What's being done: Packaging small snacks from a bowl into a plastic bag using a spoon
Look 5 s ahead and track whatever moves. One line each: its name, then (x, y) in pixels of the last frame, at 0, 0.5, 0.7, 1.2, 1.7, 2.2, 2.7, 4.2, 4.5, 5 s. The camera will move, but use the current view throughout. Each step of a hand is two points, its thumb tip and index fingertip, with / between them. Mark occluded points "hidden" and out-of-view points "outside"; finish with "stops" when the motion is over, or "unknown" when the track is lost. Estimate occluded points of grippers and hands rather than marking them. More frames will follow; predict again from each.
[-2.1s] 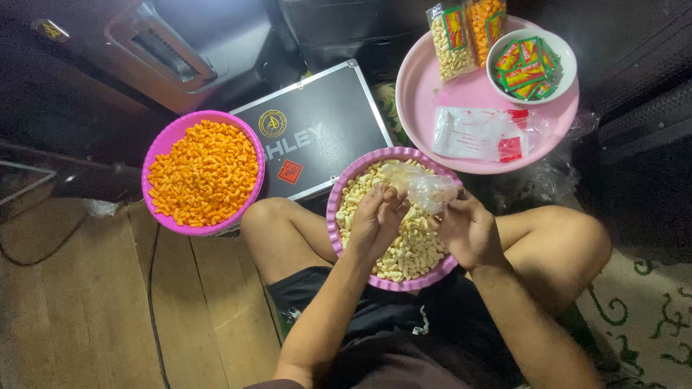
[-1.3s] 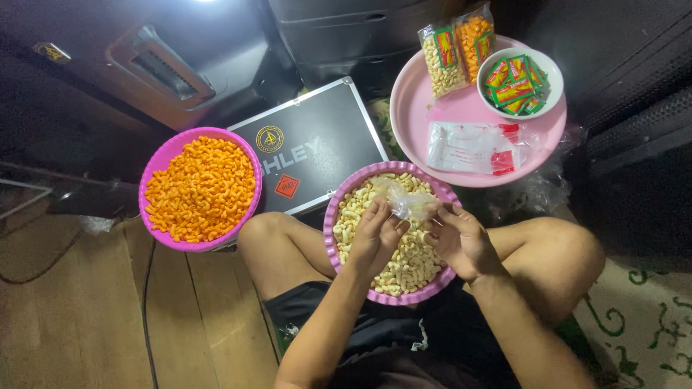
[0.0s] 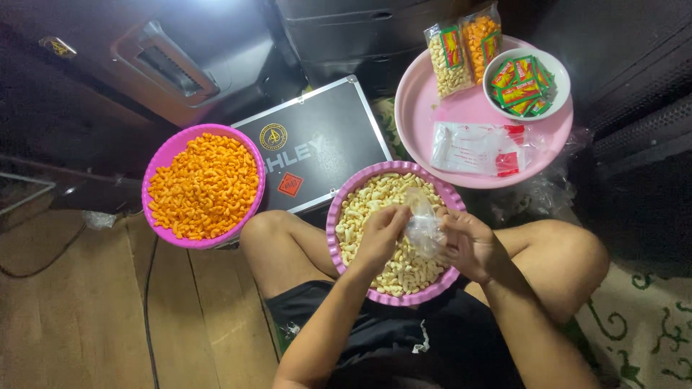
left hand: (410, 208)/(413, 226) (401, 200)/(403, 204) (398, 199)/(402, 204) (401, 204)/(405, 210) (411, 205)/(409, 199) (399, 200)/(400, 205) (415, 211)/(409, 210) (408, 204)/(403, 187) (414, 212)/(405, 189) (405, 205)/(406, 196)
right hand: (443, 218)/(441, 227) (459, 222)/(460, 200) (440, 233)/(448, 222) (435, 225)/(436, 225) (434, 220)/(434, 225) (435, 229)/(436, 232) (430, 229)/(437, 220) (433, 230)/(433, 222) (433, 228)/(432, 226) (439, 223)/(439, 222)

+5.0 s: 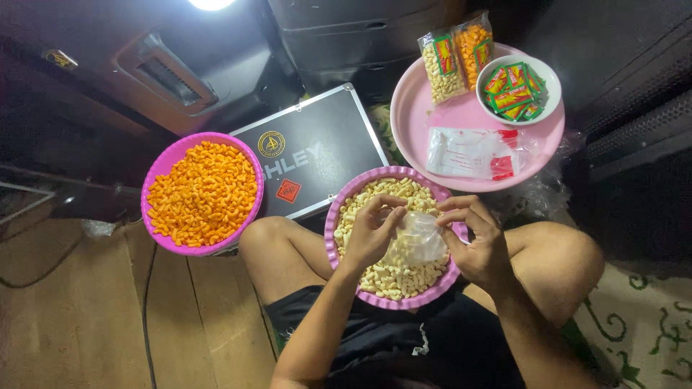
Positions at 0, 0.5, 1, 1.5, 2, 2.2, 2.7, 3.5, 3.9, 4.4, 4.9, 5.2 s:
small clear plastic bag: (417, 238) (422, 243) (429, 216) (424, 206) (432, 208) (430, 206) (428, 208) (414, 221) (412, 224) (412, 209) (407, 209) (402, 205)
left hand: (403, 209)/(405, 201) (418, 225)/(421, 216) (410, 222)/(397, 214) (403, 222)/(401, 221) (421, 228)/(406, 222) (419, 224)/(417, 217) (407, 217)/(406, 211) (385, 194)/(393, 196) (385, 196)/(393, 196) (382, 193)/(391, 194) (377, 190)/(383, 192) (366, 192)/(359, 176)
right hand: (437, 227)/(437, 226) (442, 233)/(447, 204) (448, 222)/(460, 201) (447, 223)/(459, 206) (441, 217)/(462, 204) (438, 219)/(459, 202) (445, 218)/(465, 201) (436, 233)/(446, 217) (436, 220)/(438, 221) (423, 241)/(432, 225) (427, 233)/(430, 231) (434, 223)/(440, 220)

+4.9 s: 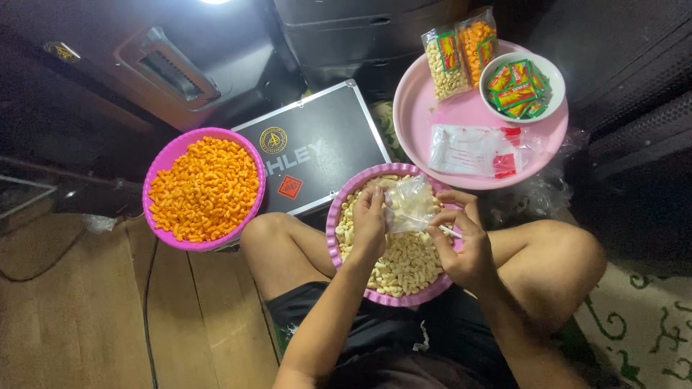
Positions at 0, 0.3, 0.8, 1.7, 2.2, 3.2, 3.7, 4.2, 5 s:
small clear plastic bag: (409, 205) (404, 201) (428, 201) (439, 211) (443, 217) (424, 209) (427, 213) (422, 227) (421, 249)
thin white stick-like spoon: (450, 231) (453, 233) (458, 236) hidden hidden (456, 233) (458, 233) (463, 237) (462, 236)
left hand: (378, 186)/(385, 188) (368, 187)/(360, 172) (424, 216)/(414, 217) (419, 225)/(412, 224) (399, 212)/(414, 206) (420, 223)/(411, 222) (412, 221)/(412, 223) (408, 221)/(411, 199) (416, 236)/(415, 227)
right hand: (428, 229)/(432, 227) (436, 219)/(442, 216) (434, 223)/(437, 222) (425, 223)/(431, 226) (444, 216)/(449, 219) (430, 225)/(436, 226) (430, 227)/(436, 228) (437, 233)/(442, 233) (466, 249)/(456, 228)

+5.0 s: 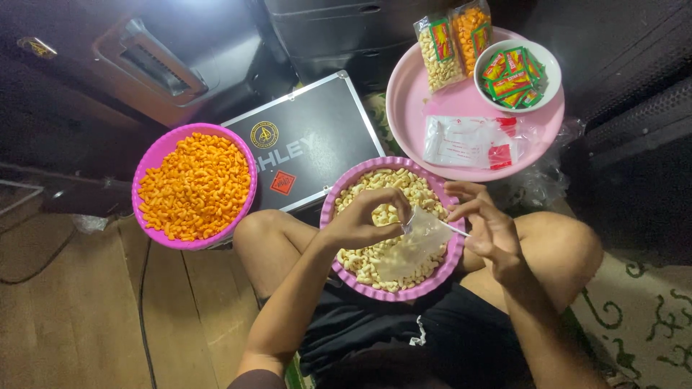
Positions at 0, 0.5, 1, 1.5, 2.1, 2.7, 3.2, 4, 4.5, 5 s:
small clear plastic bag: (414, 244) (411, 246) (419, 234) (425, 234) (435, 202) (431, 213) (428, 214) (436, 202) (426, 212) (420, 228)
left hand: (409, 231)/(408, 223) (411, 238)/(406, 234) (418, 236)/(414, 227) (410, 225)/(401, 228) (418, 207)/(408, 197) (413, 209)/(411, 206) (403, 215)/(392, 212) (425, 215)/(405, 204) (412, 210)/(408, 208) (414, 223)/(406, 216)
right hand: (460, 244)/(450, 222) (418, 235)/(423, 228) (426, 230)/(431, 224) (430, 227)/(433, 222) (427, 218)/(433, 219) (438, 215)/(445, 217) (457, 203)/(458, 206) (447, 201)/(453, 198) (456, 200)/(445, 197) (432, 214)/(431, 209)

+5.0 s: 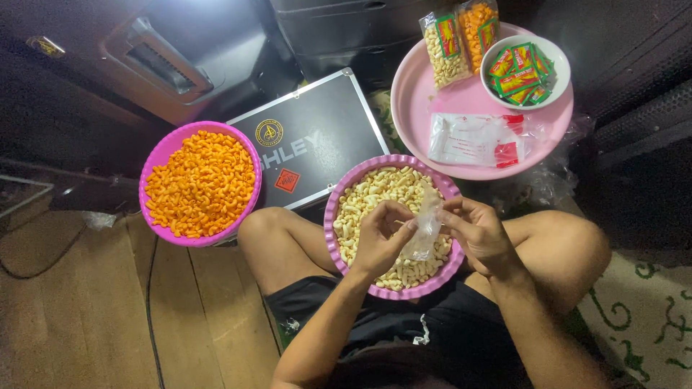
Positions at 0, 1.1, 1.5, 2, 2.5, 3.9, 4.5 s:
small clear plastic bag: (424, 227) (416, 224) (426, 224) (422, 228) (420, 214) (431, 198) (420, 196)
left hand: (417, 222)/(410, 215) (404, 205)/(408, 209) (414, 213)/(413, 211) (409, 213)/(409, 217) (397, 203)/(403, 212) (413, 213)/(410, 208) (409, 212)/(406, 222)
right hand: (436, 213)/(435, 207) (435, 211)/(430, 206) (451, 214)/(436, 204) (443, 212)/(435, 219) (443, 222)/(452, 209) (434, 216)/(452, 212) (441, 217)/(448, 214)

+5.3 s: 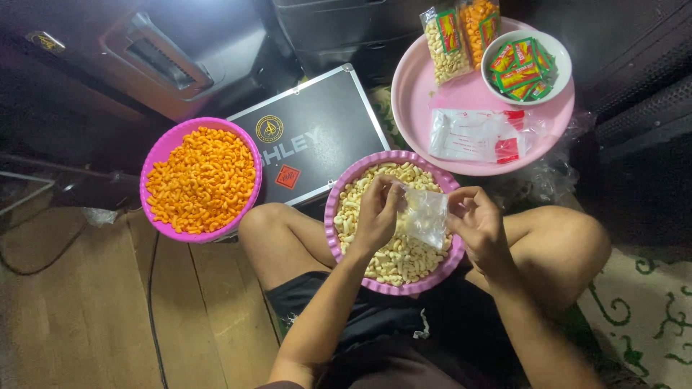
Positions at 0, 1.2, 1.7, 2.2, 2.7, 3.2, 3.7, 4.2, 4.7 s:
left hand: (396, 185)/(400, 185) (390, 189)/(395, 192) (393, 188)/(399, 192) (377, 190)/(361, 169) (405, 206)/(412, 191) (403, 204)/(407, 194) (413, 209)/(400, 206) (408, 213)/(407, 212) (383, 187)/(394, 185)
right hand: (443, 217)/(452, 199) (439, 216)/(437, 212) (445, 215)/(451, 191) (442, 205)/(445, 204) (441, 209)/(441, 205) (440, 210)/(441, 208) (443, 207)/(448, 204) (458, 199)/(459, 198) (444, 210)/(452, 191)

